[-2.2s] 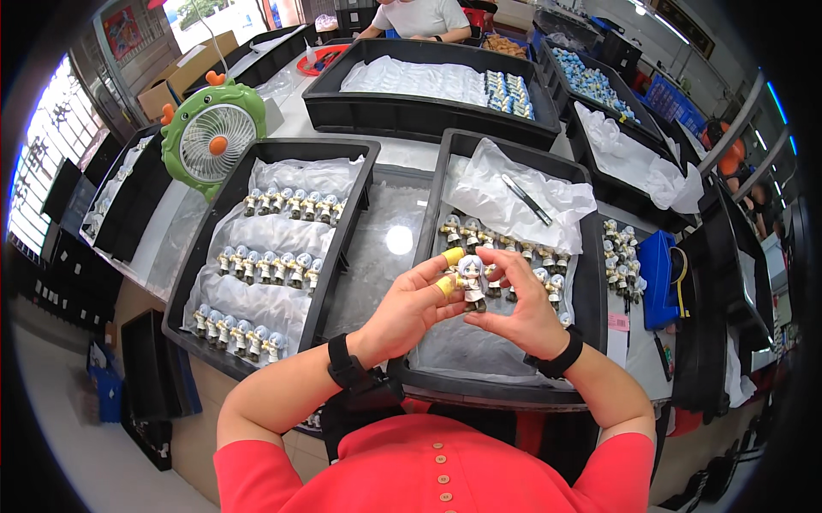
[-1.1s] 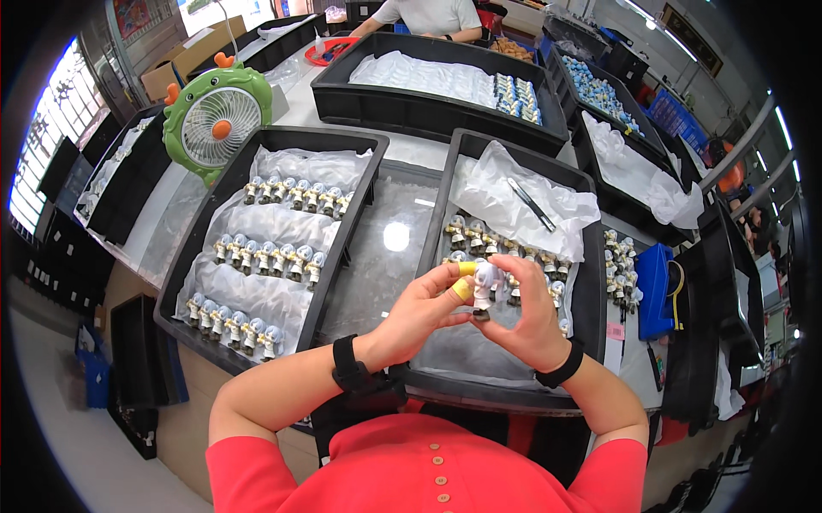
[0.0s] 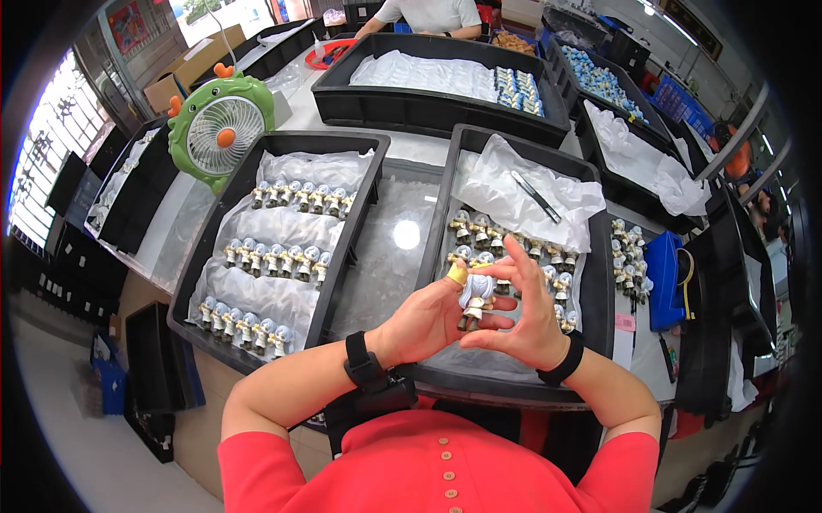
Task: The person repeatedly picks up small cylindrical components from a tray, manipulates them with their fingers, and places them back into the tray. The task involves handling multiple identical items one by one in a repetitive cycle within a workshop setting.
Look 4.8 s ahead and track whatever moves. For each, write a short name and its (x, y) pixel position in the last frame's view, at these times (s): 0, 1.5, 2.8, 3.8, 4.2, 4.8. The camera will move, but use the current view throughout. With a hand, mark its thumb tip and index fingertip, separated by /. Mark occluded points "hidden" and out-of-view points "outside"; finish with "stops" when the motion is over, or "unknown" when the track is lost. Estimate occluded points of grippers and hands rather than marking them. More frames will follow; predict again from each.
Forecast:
small white and gold figurine: (475, 300) hidden hidden (300, 348) stops
left hand: (459, 261)/(503, 272) (306, 352)/(309, 332) (300, 357)/(300, 346) outside outside unknown
right hand: (464, 345)/(509, 237) (504, 288)/(511, 239) (513, 284)/(511, 260) (504, 283)/(500, 273) stops

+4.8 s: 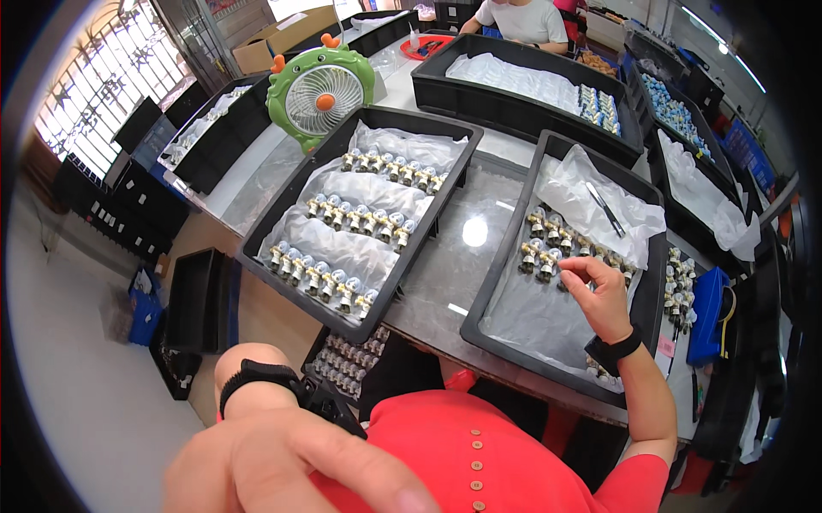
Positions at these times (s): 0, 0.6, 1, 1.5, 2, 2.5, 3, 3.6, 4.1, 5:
small white and gold figurine: hidden hidden hidden hidden hidden hidden (582, 280) (582, 280) (584, 280) (543, 248)
right hand: (567, 275)/(564, 268) (562, 277)/(559, 269) (556, 282)/(554, 274) (552, 290)/(552, 282) (547, 288)/(547, 280) (574, 264)/(572, 261) (613, 228)/(619, 212) (595, 264)/(600, 261) (581, 306)/(588, 272) (544, 274)/(561, 216)

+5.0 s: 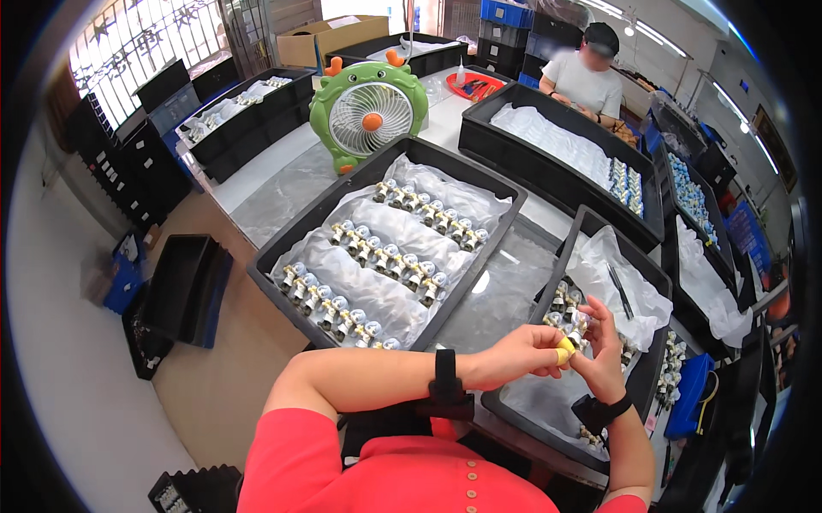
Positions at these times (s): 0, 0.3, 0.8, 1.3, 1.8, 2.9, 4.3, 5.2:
small white and gold figurine: (577, 333) (571, 333) (571, 337) (571, 338) (574, 338) (567, 355) (567, 346) (414, 163)
left hand: (567, 356)/(569, 359) (551, 338)/(553, 311) (558, 354)/(567, 313) (556, 347)/(561, 317) (550, 332)/(562, 315) (551, 326)/(572, 339) (561, 335)/(577, 335) (419, 175)/(411, 160)
right hand: (563, 351)/(588, 300) (550, 364)/(589, 300) (544, 369)/(586, 306) (542, 368)/(591, 307) (545, 369)/(597, 303) (527, 386)/(582, 316) (543, 376)/(591, 311) (573, 359)/(620, 298)

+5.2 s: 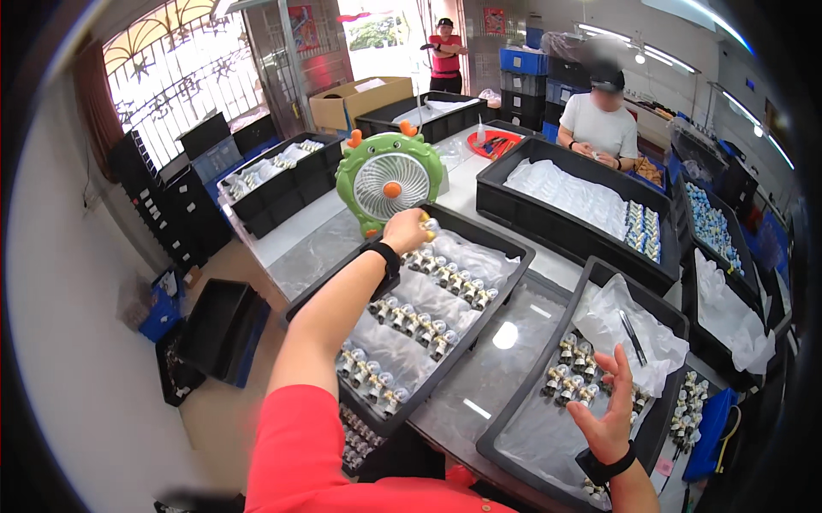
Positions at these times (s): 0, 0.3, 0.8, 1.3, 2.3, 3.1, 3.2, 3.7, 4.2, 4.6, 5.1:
left hand: (438, 238)/(432, 223) (427, 225)/(423, 214) (428, 227)/(427, 221) (426, 223)/(428, 220) (412, 250)/(422, 245) (425, 272)/(432, 266) (424, 281)/(430, 274) (405, 317)/(416, 305) (506, 383)/(526, 368) (535, 450)/(552, 441) (555, 416)/(564, 408)
right hand: (573, 409)/(622, 347) (575, 411)/(621, 350) (570, 414)/(608, 355) (571, 412)/(601, 356) (572, 401)/(585, 364) (574, 389)/(577, 373) (574, 389)/(576, 373) (570, 392)/(572, 375) (587, 377)/(589, 364) (633, 358)/(637, 350) (564, 396)/(576, 366)

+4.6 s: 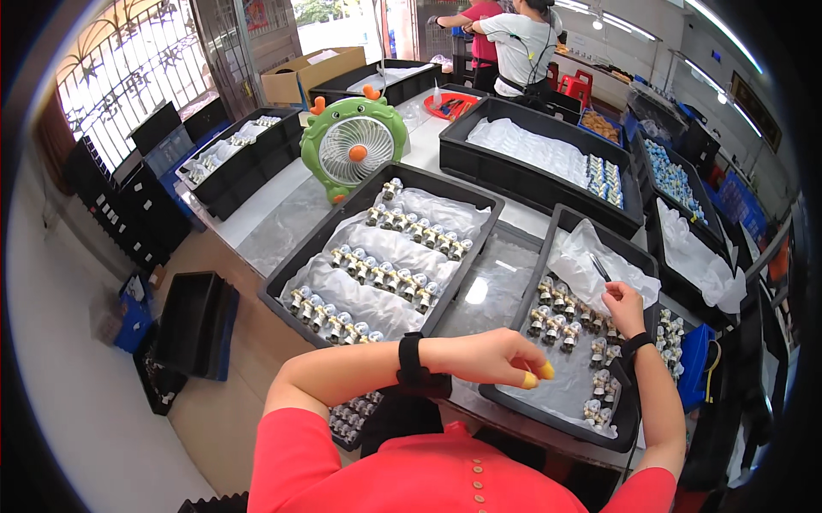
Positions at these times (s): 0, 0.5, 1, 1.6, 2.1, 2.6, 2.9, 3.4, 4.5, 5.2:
small white and gold figurine: (537, 321) (537, 321) (542, 311) (542, 321) (539, 325) (535, 327) (534, 325) (533, 334) (532, 350) (540, 356)
thin red tool: hidden hidden hidden hidden hidden hidden hidden hidden (625, 365) (653, 352)
left hand: (534, 384)/(547, 374) (543, 351)/(549, 343) (524, 317)/(526, 295) (538, 332)/(542, 296) (539, 339)/(536, 308) (538, 343)/(529, 312) (537, 342)/(528, 311) (531, 346)/(531, 314) (527, 360)/(533, 328) (537, 364)/(543, 336)
right hand: (603, 294)/(605, 287) (544, 335)/(551, 306) (536, 338)/(551, 288) (528, 353)/(557, 292) (529, 353)/(563, 291) (525, 353)/(555, 294) (524, 355)/(555, 294) (655, 325)/(655, 317) (653, 415)/(653, 413) (623, 368)/(624, 366)

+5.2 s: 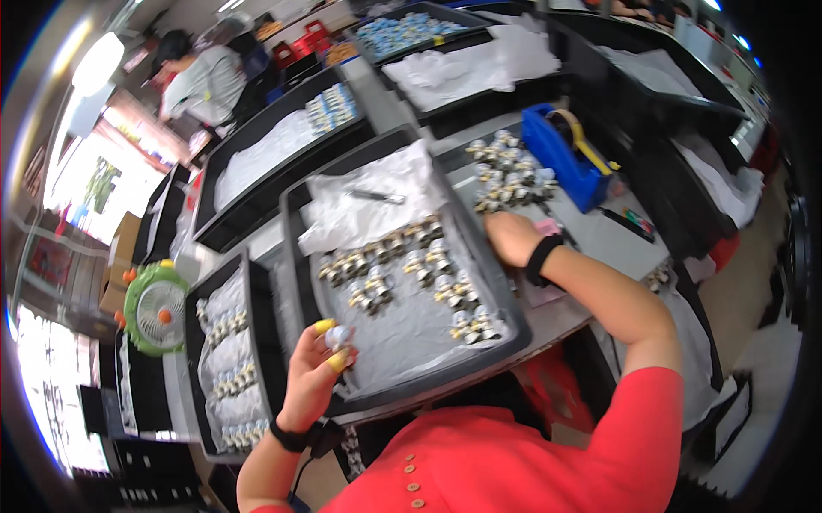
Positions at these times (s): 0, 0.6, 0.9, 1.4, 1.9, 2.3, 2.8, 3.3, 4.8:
small white and gold figurine: (342, 346) (348, 330) (343, 324) (344, 328) (347, 330) (349, 332) (353, 331) (356, 329) (360, 326)
thin red tool: (497, 197) (508, 162) (352, 250) (338, 309) (336, 323) (338, 325) (341, 318) (340, 309) (340, 310)
left hand: (343, 356)/(336, 323) (353, 345)/(342, 309) (344, 338)/(338, 304) (348, 341)/(345, 306) (352, 344)/(352, 308) (356, 345)/(354, 311) (359, 342)/(355, 313) (364, 339)/(355, 312) (370, 341)/(359, 312)
right hand: (493, 234)/(494, 231) (517, 174)/(511, 164) (374, 253)/(355, 242) (346, 315)/(341, 306) (350, 318)/(349, 313) (351, 317)/(354, 313) (353, 312)/(357, 309) (353, 304)/(358, 301) (354, 303)/(358, 301)

